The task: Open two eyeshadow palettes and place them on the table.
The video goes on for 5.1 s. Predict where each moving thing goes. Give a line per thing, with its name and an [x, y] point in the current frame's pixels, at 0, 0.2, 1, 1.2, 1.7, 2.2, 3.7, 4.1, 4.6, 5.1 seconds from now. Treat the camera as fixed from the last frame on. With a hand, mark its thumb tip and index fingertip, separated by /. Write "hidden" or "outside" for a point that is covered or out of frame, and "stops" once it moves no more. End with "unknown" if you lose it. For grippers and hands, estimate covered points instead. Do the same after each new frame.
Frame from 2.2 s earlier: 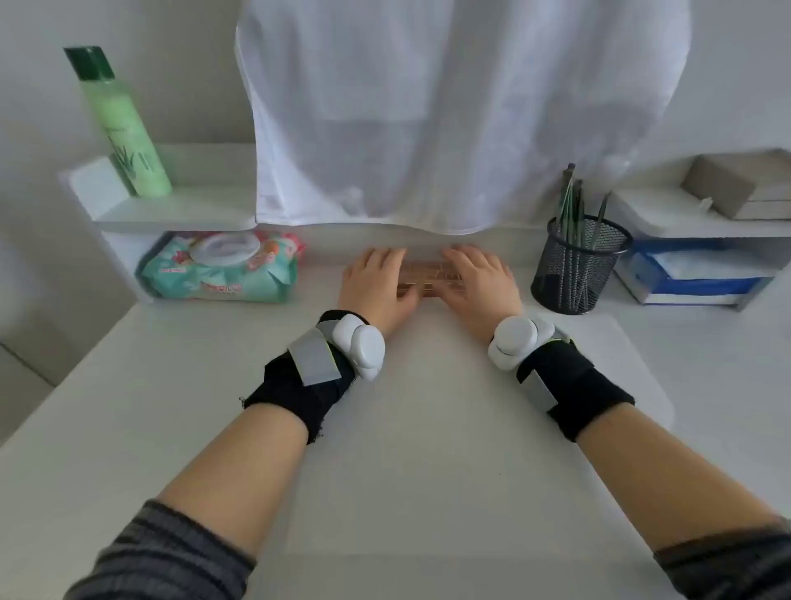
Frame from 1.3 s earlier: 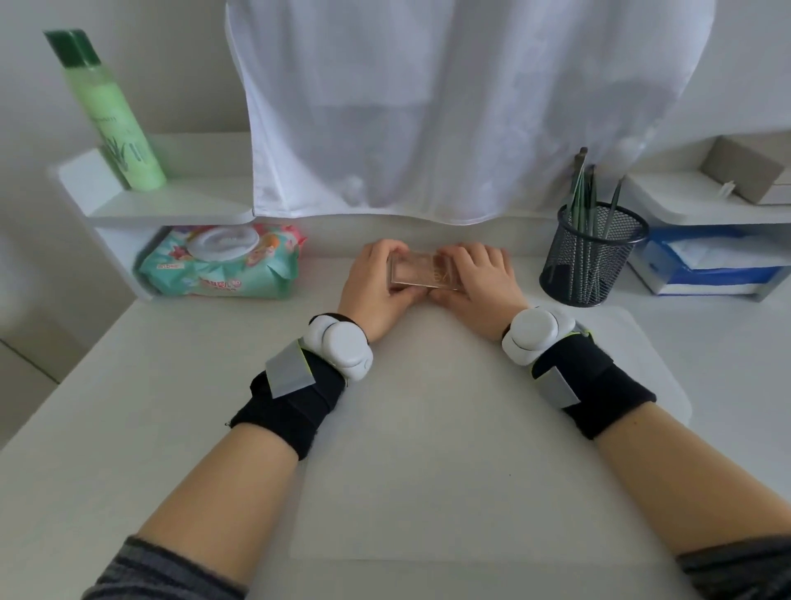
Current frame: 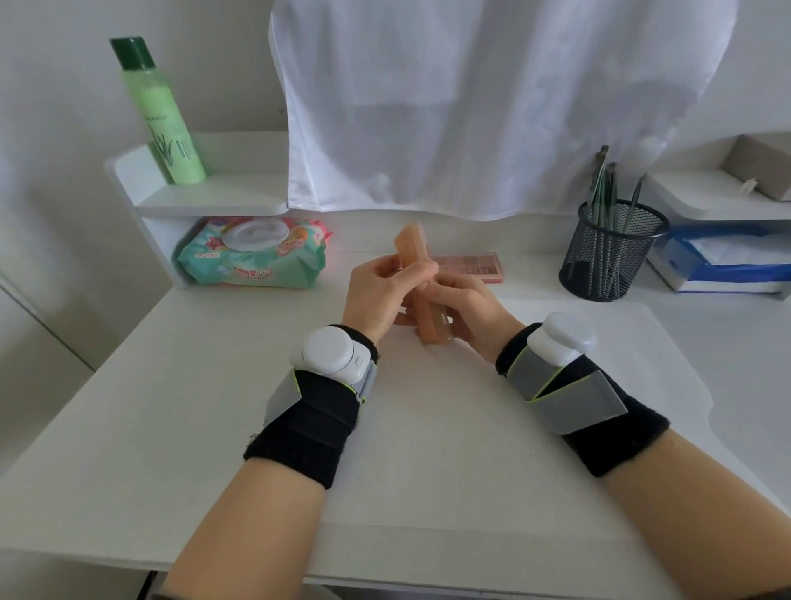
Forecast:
tan eyeshadow palette: [421, 286] [422, 285] [432, 307] [435, 309] [438, 310] [437, 307] [425, 306] [409, 299] [401, 314] [403, 315]
left hand: [436, 266]/[435, 270] [436, 266]/[433, 270] [458, 283]/[458, 286] [464, 290]/[454, 298] [461, 287]/[459, 298] [453, 286]/[450, 297] [386, 238]/[404, 251] [360, 236]/[371, 258] [346, 244]/[357, 261] [356, 252]/[350, 251]
right hand: [411, 285]/[398, 287] [412, 283]/[398, 287] [421, 318]/[407, 313] [433, 316]/[411, 318] [444, 319]/[416, 318] [446, 309]/[408, 315] [415, 253]/[419, 277] [380, 229]/[399, 265] [363, 236]/[382, 262] [454, 270]/[443, 247]

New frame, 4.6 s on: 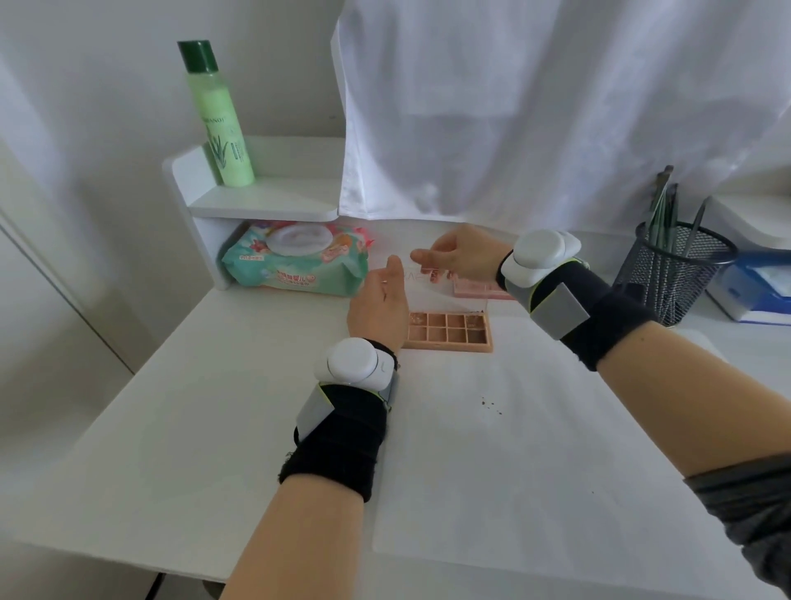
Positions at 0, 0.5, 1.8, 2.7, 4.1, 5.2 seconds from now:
pink eyeshadow palette: [487, 288] [501, 285] [519, 397] [493, 424] [482, 395] [479, 406]
left hand: [392, 255]/[399, 273] [400, 264]/[392, 262] [533, 427]/[513, 381] [512, 446]/[491, 370] [482, 335]/[500, 338] [479, 347]/[485, 344]
right hand: [409, 248]/[425, 276] [496, 286]/[484, 261] [512, 414]/[505, 381] [504, 414]/[507, 384] [470, 375]/[461, 387] [476, 388]/[452, 398]

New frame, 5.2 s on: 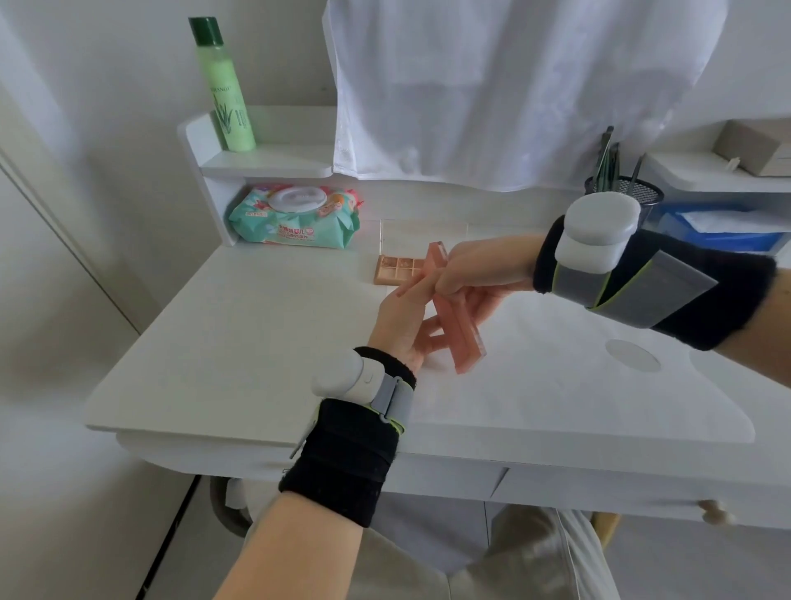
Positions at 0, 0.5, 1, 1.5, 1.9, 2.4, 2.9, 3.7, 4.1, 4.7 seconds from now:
pink eyeshadow palette: [454, 308] [460, 313] [459, 312] [456, 314] [453, 311] [447, 310] [481, 291] [517, 280] [515, 275] [511, 269]
left hand: [454, 268]/[459, 268] [464, 277]/[470, 271] [463, 281]/[471, 270] [460, 286]/[473, 276] [464, 285]/[473, 280] [469, 278]/[467, 270] [434, 253]/[432, 256] [476, 308]/[488, 293] [470, 326]/[480, 317] [437, 296]/[462, 272]
right hand: [452, 297]/[434, 313] [456, 300]/[439, 315] [460, 304]/[443, 320] [454, 309]/[449, 318] [452, 310]/[445, 319] [425, 312]/[425, 312] [456, 298]/[461, 282] [498, 283]/[498, 260] [484, 223]/[497, 240] [505, 241]/[530, 201]

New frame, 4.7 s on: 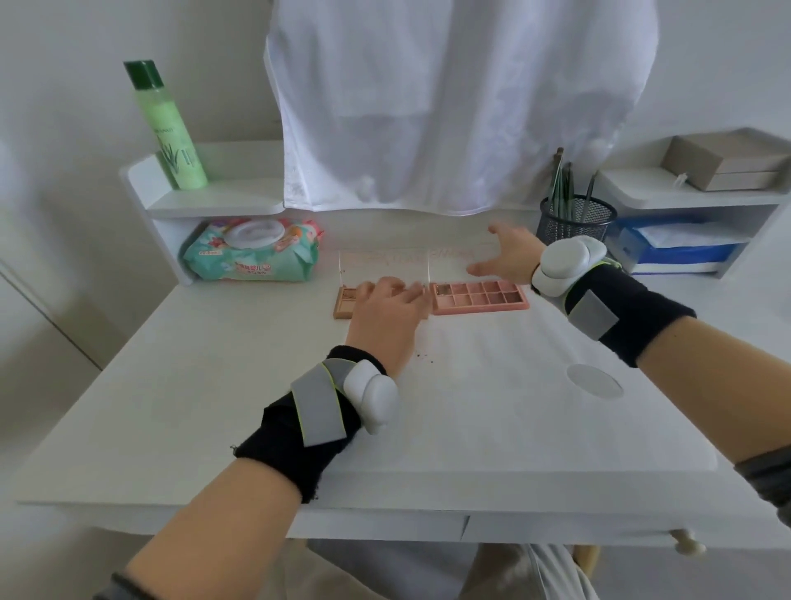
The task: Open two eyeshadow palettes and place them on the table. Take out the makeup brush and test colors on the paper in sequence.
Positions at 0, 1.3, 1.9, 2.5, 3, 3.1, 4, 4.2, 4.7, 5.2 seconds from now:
bunch of green makeup brushes: [561, 202] [561, 202] [561, 202] [554, 208] [547, 209] [549, 207] [608, 302] [598, 353] [575, 371] [578, 365]
left hand: [398, 328]/[422, 302] [441, 273]/[395, 220] [539, 204]/[535, 186] [546, 199]/[549, 183] [531, 200]/[552, 183] [537, 196]/[553, 175] [568, 250]/[565, 253] [545, 328]/[547, 331] [554, 366]/[568, 372] [611, 408]/[584, 374]
right hand: [465, 267]/[489, 225] [520, 252]/[527, 214] [578, 211]/[593, 220] [534, 216]/[553, 193] [537, 204]/[558, 192] [538, 206]/[555, 197] [567, 263]/[566, 261] [559, 319]/[570, 306] [584, 355]/[592, 357] [582, 344]/[593, 341]

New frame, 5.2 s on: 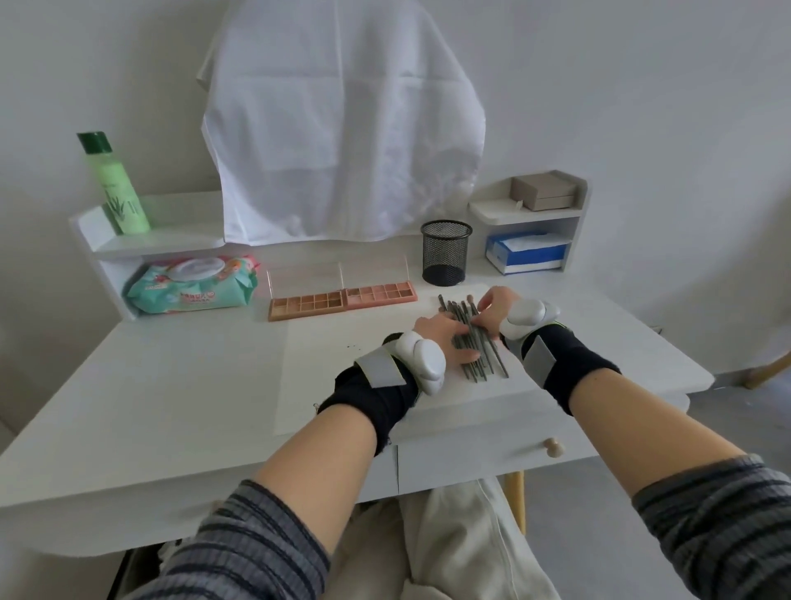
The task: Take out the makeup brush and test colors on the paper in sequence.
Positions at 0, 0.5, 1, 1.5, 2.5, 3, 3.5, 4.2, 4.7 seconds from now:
single green makeup brush: hidden [456, 348] [454, 348] [447, 345] [424, 234] [419, 248] stops
left hand: [487, 353]/[471, 339] [455, 329]/[456, 322] [452, 336]/[453, 333] [439, 331]/[446, 338] [428, 317]/[417, 320] [429, 326]/[420, 312] [431, 326]/[421, 311] [426, 322]/[420, 312] [430, 327]/[420, 311]
right hand: [470, 320]/[477, 317] [456, 322]/[458, 321] [447, 325]/[450, 322] [431, 329]/[446, 321] [407, 245]/[407, 262] [403, 256]/[409, 263] stops

